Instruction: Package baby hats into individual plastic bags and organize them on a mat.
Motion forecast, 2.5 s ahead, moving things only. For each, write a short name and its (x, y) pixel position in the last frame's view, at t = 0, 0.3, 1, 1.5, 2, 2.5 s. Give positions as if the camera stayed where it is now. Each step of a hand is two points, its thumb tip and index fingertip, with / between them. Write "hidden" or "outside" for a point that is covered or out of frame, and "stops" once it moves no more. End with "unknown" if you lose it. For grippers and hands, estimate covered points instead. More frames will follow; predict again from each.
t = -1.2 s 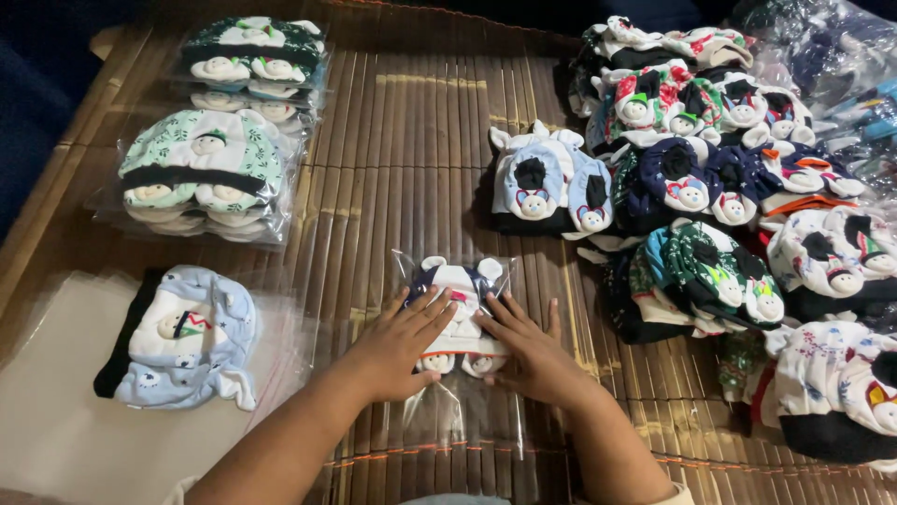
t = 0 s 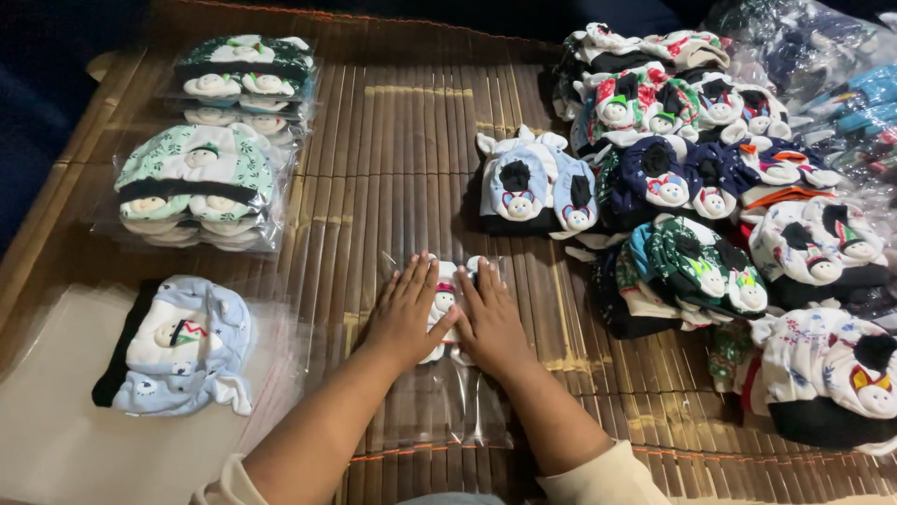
left hand: (456, 314)/(435, 261) (455, 312)/(430, 262) (382, 359)/(372, 358) (376, 357)/(377, 351) (382, 353)/(384, 352) (389, 364)/(392, 361)
right hand: (456, 311)/(460, 269) (455, 312)/(458, 271) (511, 356)/(510, 357) (512, 360)/(513, 357) (521, 352)/(521, 350) (520, 360)/(512, 360)

